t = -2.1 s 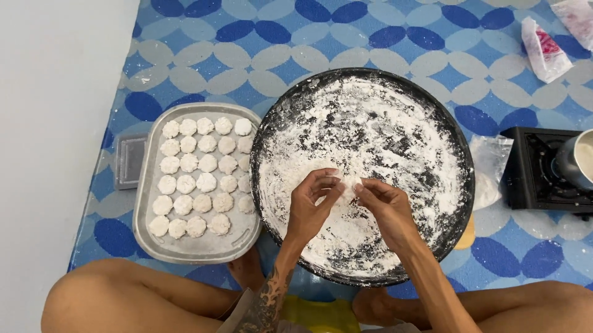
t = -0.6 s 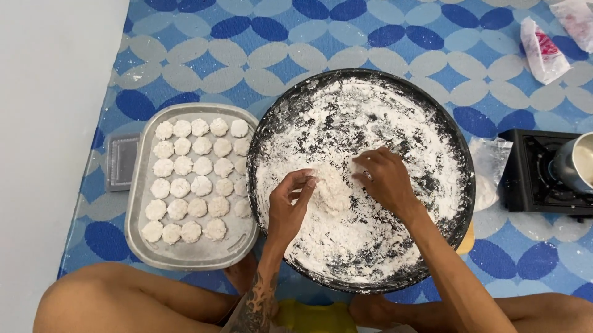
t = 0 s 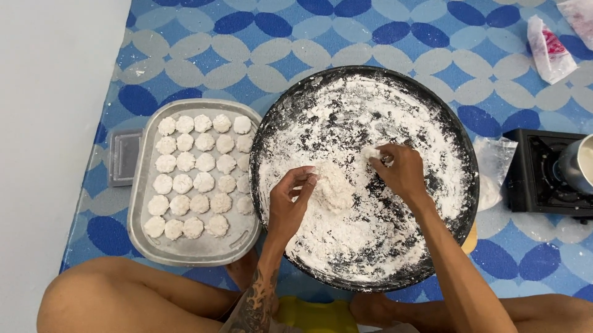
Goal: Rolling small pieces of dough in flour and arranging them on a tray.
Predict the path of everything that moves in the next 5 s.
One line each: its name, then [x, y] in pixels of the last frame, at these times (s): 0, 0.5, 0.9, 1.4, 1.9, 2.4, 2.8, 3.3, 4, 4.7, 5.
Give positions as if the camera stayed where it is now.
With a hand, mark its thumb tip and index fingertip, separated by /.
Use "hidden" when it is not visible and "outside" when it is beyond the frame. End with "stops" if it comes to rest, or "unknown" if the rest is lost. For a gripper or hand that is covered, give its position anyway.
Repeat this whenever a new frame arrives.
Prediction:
floured dough piece: [371, 154] [364, 157] [376, 163] [366, 185] [364, 185] [373, 195] [365, 227] [360, 239] [347, 238] [357, 212] [356, 210]
left hand: [314, 180]/[313, 170] [313, 179]/[314, 169] [338, 180]/[336, 169] [363, 189]/[359, 183] [359, 191]/[355, 186] [348, 188]/[336, 169] [326, 187]/[321, 173] [314, 222]/[308, 205] [309, 208]/[302, 199] [354, 217]/[349, 204] [352, 211]/[347, 203]
right hand: [372, 162]/[377, 154] [364, 162]/[370, 153] [376, 174]/[378, 159] [367, 194]/[370, 187] [371, 192]/[372, 187] [377, 205]/[380, 200] [358, 235]/[360, 223] [349, 241]/[350, 230] [337, 243]/[337, 229] [360, 223]/[364, 208] [367, 218]/[365, 208]

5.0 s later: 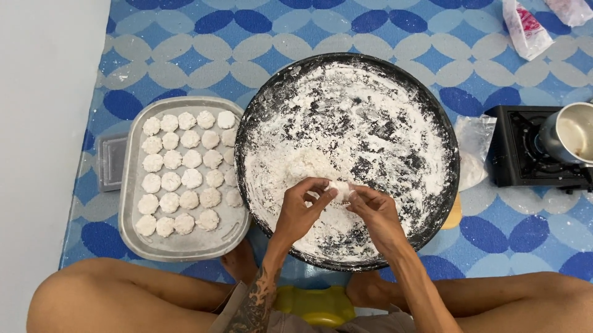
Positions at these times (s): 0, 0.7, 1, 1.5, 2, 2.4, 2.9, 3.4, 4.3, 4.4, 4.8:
left hand: [334, 191]/[330, 184] [341, 193]/[338, 185] [341, 192]/[338, 183] [338, 186]/[337, 180] [337, 184]/[337, 182] [335, 183]/[335, 173] [339, 191]/[335, 173] [346, 203]/[339, 170] [330, 186]/[324, 174] stops

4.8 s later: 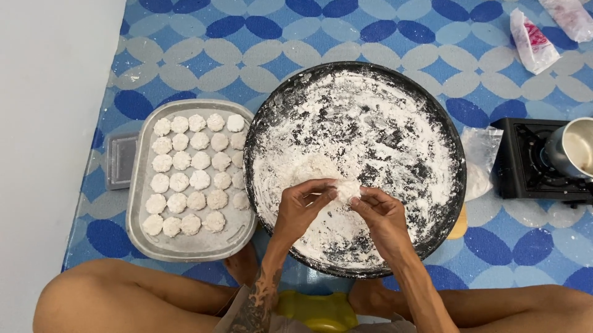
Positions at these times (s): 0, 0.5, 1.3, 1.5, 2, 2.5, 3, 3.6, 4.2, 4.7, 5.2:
floured dough piece: [347, 191] [350, 191] [350, 194] [348, 193] [326, 191] [254, 188] [220, 218] [230, 218] [239, 219] stops
floured dough piece: [180, 125] [180, 125] [180, 125] [180, 125] [180, 125] [180, 125] [180, 125] [180, 125] [180, 125] [172, 118] [169, 111]
left hand: [338, 194]/[337, 182] [343, 197]/[342, 190] [341, 196]/[340, 192] [338, 195]/[338, 188] [320, 199]/[317, 183] [230, 205]/[234, 188] [213, 229]/[209, 214] [217, 230]/[204, 220] [153, 153]/[150, 149] [158, 129]/[153, 106] [163, 126]/[153, 107]
right hand: [353, 203]/[360, 192] [352, 202]/[360, 192] [348, 200]/[350, 198] [345, 200]/[349, 203] [325, 194]/[326, 194] [250, 197]/[256, 180] [229, 219]/[224, 209] [236, 215]/[235, 214] [205, 146]/[199, 136] [179, 126]/[172, 111] [182, 115]/[175, 102]

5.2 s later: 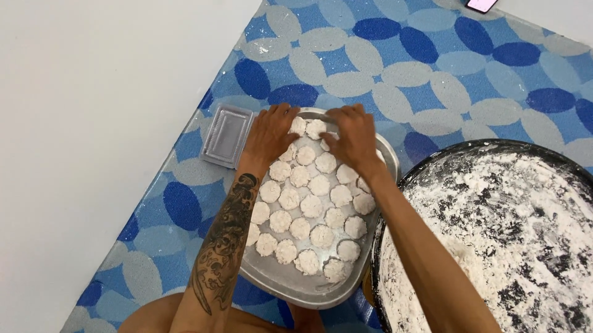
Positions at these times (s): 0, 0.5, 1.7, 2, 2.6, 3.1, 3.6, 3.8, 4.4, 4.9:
left hand: [297, 136]/[296, 113] [322, 148]/[330, 123] [279, 162]/[293, 112] [278, 155]/[287, 115] [323, 177]/[335, 140] [328, 162]/[333, 131] [368, 190]/[367, 151] [366, 190]/[367, 147] [367, 186]/[368, 147] [332, 174]/[337, 137]
right hand: [324, 135]/[324, 118] [350, 158]/[349, 134] [310, 166]/[305, 147] [315, 154]/[312, 142] [354, 183]/[347, 162] [350, 168]/[352, 148] [383, 174]/[382, 153] [379, 171]/[379, 145] [381, 161]/[381, 148] [361, 180]/[359, 165]

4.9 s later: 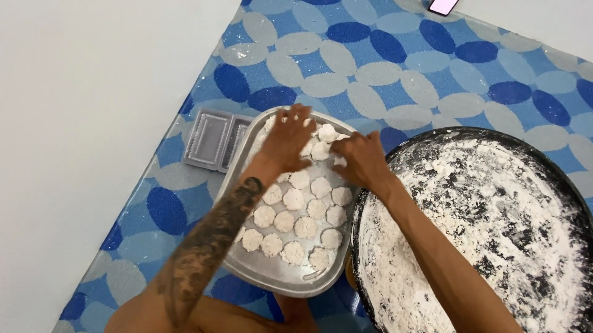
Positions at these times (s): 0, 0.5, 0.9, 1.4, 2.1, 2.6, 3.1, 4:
left hand: [310, 166]/[313, 130] [261, 180]/[262, 146] [258, 173]/[263, 143] [297, 185]/[301, 161] [308, 179]/[308, 158] [281, 171]/[280, 157] [255, 188]/[256, 168] [261, 195]/[260, 177]
right hand: [338, 170]/[335, 156] [282, 181]/[279, 162] [283, 170]/[284, 153] [326, 195]/[319, 173] [334, 195]/[340, 170] [344, 191]/[351, 174] [313, 198]/[317, 181] [275, 196]/[275, 178]

